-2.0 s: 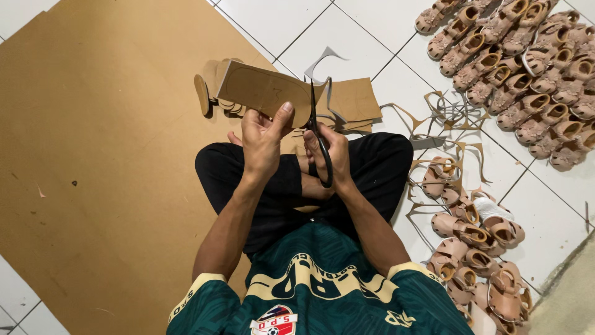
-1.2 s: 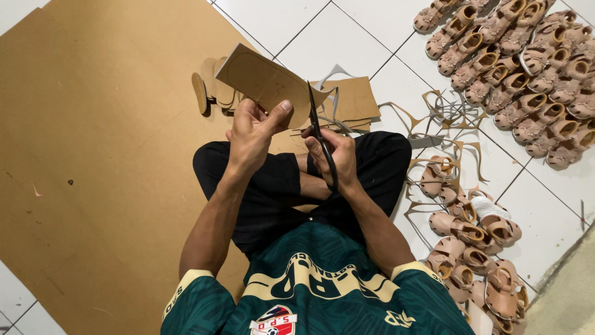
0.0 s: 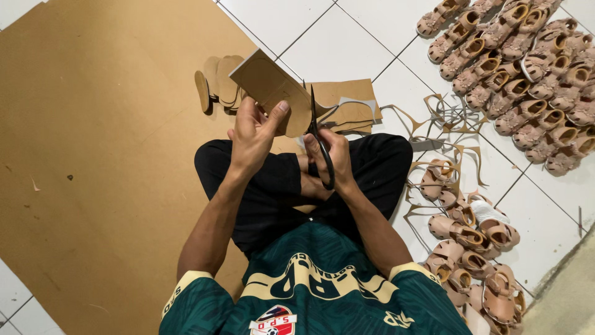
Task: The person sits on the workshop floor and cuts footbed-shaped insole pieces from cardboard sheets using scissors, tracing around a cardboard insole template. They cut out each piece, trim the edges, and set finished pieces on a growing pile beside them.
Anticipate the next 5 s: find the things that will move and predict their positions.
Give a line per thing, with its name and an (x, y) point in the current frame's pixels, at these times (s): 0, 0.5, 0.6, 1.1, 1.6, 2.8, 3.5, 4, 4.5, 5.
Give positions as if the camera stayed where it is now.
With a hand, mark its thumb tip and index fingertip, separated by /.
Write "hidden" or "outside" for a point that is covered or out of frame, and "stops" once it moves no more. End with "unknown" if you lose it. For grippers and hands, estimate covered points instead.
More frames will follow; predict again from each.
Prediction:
black scissors: (316, 136) (318, 139) (318, 139) (319, 143) (308, 145) (315, 147) (320, 150) (323, 156) (324, 154) (321, 147)
cardboard insole piece: (272, 90) (273, 89) (274, 89) (275, 90) (271, 94) (282, 109) (291, 122) (294, 127) (299, 138) (300, 145)
left hand: (285, 103)/(279, 98) (285, 104)/(278, 89) (285, 102)/(280, 88) (285, 104)/(280, 87) (271, 95)/(265, 69) (287, 111)/(281, 85) (285, 109)/(282, 91) (288, 115)/(286, 96) (294, 116)/(294, 101) (297, 121)/(300, 105)
right hand: (305, 137)/(311, 149) (304, 141)/(304, 139) (305, 142)/(305, 139) (306, 148)/(312, 147) (297, 149)/(295, 135) (307, 152)/(308, 150) (302, 147)/(305, 141) (309, 151)/(307, 145) (310, 149)/(305, 138) (310, 149)/(307, 140)

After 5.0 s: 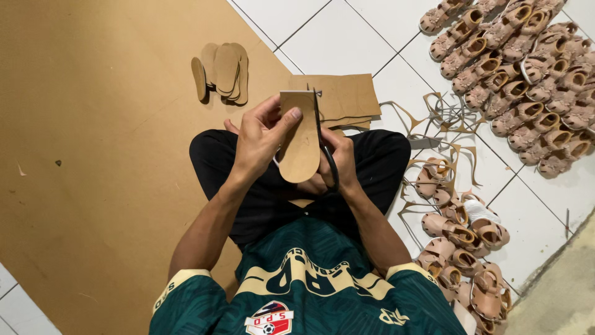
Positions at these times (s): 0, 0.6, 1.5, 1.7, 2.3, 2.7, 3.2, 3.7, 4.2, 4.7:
black scissors: (321, 140) (325, 139) (323, 145) (323, 131) (308, 122) (311, 122) (314, 126) (317, 128) (308, 127) (308, 126)
cardboard insole piece: (299, 136) (303, 142) (285, 146) (285, 117) (269, 112) (268, 114) (265, 113) (264, 108) (260, 97) (260, 106)
left hand: (298, 111)/(301, 95) (303, 118)/(308, 108) (296, 123)/(299, 116) (287, 106)/(285, 81) (290, 99)/(276, 77) (291, 105)/(279, 81) (290, 107)/(283, 80) (290, 106)/(286, 79) (282, 97)/(277, 81) (285, 106)/(280, 88)
right hand: (310, 141)/(306, 132) (314, 142)/(311, 129) (314, 155)/(313, 148) (310, 136)/(308, 131) (296, 124)/(296, 119) (300, 123)/(299, 125) (302, 129)/(297, 119) (304, 132)/(302, 126) (300, 132)/(292, 118) (297, 125)/(296, 126)

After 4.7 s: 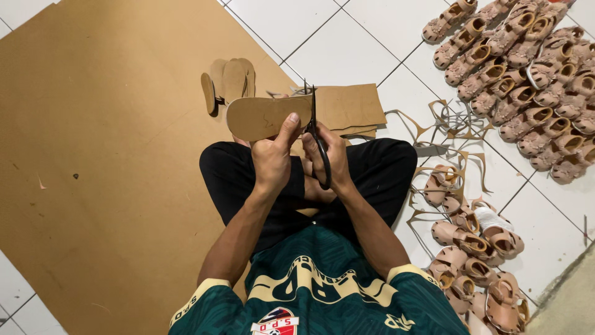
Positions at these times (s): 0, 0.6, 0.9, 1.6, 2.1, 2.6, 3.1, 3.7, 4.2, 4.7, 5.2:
black scissors: (314, 136) (317, 136) (319, 138) (313, 138) (309, 131) (310, 134) (312, 135) (314, 142) (314, 144) (316, 144) (329, 139)
cardboard insole piece: (268, 117) (266, 112) (267, 108) (263, 93) (265, 95) (265, 98) (267, 95) (268, 90) (270, 91) (271, 92) (251, 95)
left hand: (291, 117)/(287, 101) (290, 117)/(287, 103) (291, 116)/(290, 101) (284, 103)/(278, 106) (285, 108)/(283, 107) (285, 112)/(285, 110) (287, 111)/(288, 108) (285, 113)/(284, 105) (286, 114)/(282, 100) (285, 115)/(284, 101) (270, 107)/(273, 101)
right hand: (303, 135)/(302, 136) (306, 141)/(302, 135) (306, 142)/(304, 137) (303, 141)/(297, 132) (296, 135)/(298, 135) (297, 137)/(299, 137) (301, 140)/(301, 135) (301, 147)/(299, 142) (301, 151)/(303, 149) (304, 152)/(307, 153) (315, 144)/(317, 135)

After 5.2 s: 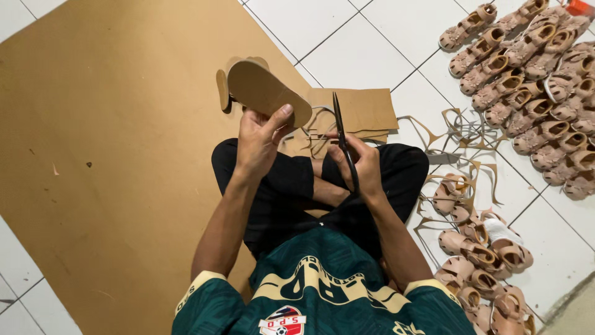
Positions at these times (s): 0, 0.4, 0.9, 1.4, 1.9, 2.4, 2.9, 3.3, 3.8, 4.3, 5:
black scissors: (342, 141) (352, 135) (351, 140) (338, 157) (336, 166) (336, 168) (338, 171) (352, 148) (347, 138) (340, 161) (340, 175)
cardboard insole piece: (268, 95) (300, 139) (313, 157) (304, 165) (309, 171) (306, 173) (289, 175) (297, 131) (318, 140) (298, 163) (295, 174)
left hand: (286, 108)/(289, 102) (307, 133)/(296, 129) (301, 140)/(310, 115) (302, 142)/(305, 133) (305, 146)/(309, 139) (305, 152)/(308, 144) (300, 156)/(302, 144) (279, 116)/(277, 106) (300, 139)/(292, 119) (301, 146)/(304, 136) (299, 163)/(302, 150)
right hand: (328, 146)/(330, 137) (332, 141)/(336, 131) (322, 161)/(331, 141) (326, 168)/(338, 144) (331, 179)/(337, 154) (331, 183)/(340, 159) (334, 188)/(345, 166) (334, 152)/(339, 143) (322, 153)/(331, 135) (323, 177)/(339, 150) (329, 196)/(344, 170)

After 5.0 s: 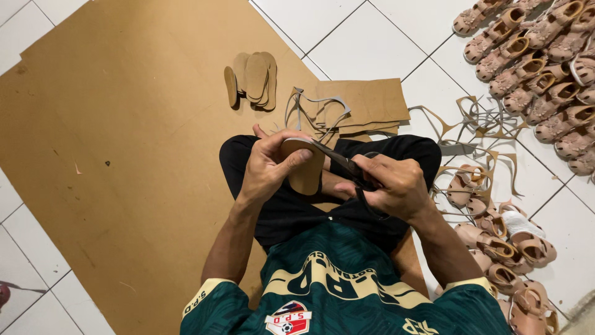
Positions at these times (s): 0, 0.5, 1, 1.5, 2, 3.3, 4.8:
black scissors: (350, 167) (361, 157) (340, 151) (342, 161) (350, 161) (349, 146) (364, 183)
cardboard insole piece: (304, 167) (283, 136) (303, 154) (308, 163) (303, 164) (314, 141) (266, 82)
left hand: (308, 155)/(310, 142) (285, 122)/(263, 89) (297, 136)/(300, 124) (305, 146)/(307, 135) (305, 150)/(307, 137) (296, 133)/(294, 115) (275, 86)/(273, 57)
right hand: (339, 189)/(354, 162) (348, 165)/(353, 156) (332, 176)/(349, 147) (330, 185)/(346, 155) (338, 185)/(355, 153) (328, 161)/(335, 148) (347, 182)/(351, 179)

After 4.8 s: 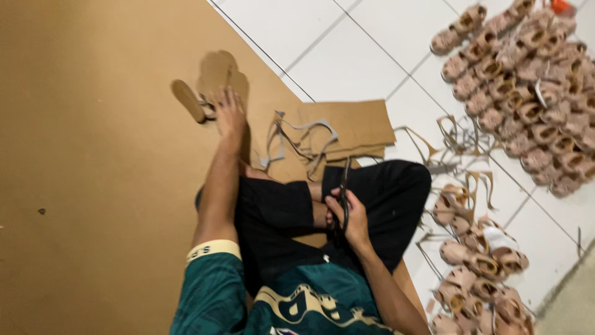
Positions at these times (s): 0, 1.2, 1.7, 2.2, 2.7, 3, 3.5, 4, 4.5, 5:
black scissors: (343, 197) (594, 222) (432, 154) (437, 194) (431, 186) (352, 194) (389, 169) (318, 184) (321, 173) (323, 172)
cardboard sheet with traced outlines: (347, 125) (347, 125) (347, 123) (340, 119) (310, 139) (309, 214) (356, 129) (333, 89) (342, 90) (344, 93)
bunch of cardboard offcuts: (297, 141) outside (443, 142) stops
left hand: (244, 97)/(240, 65) (327, 158)/(312, 116) (327, 131)/(301, 119) (302, 127)/(293, 112) (242, 121)/(250, 115) (297, 141)/(301, 141) (318, 151)/(307, 127) (277, 118)/(272, 101) (286, 126)/(278, 106) (286, 123)/(277, 100)
right hand: (327, 197)/(330, 193) (579, 190)/outside (427, 122)/(432, 127) (465, 184)/(433, 179) (432, 181)/(422, 173) (331, 199)/(343, 185) (371, 151)/(385, 149) (308, 189)/(308, 178) (310, 180)/(308, 159) (312, 177)/(315, 174)

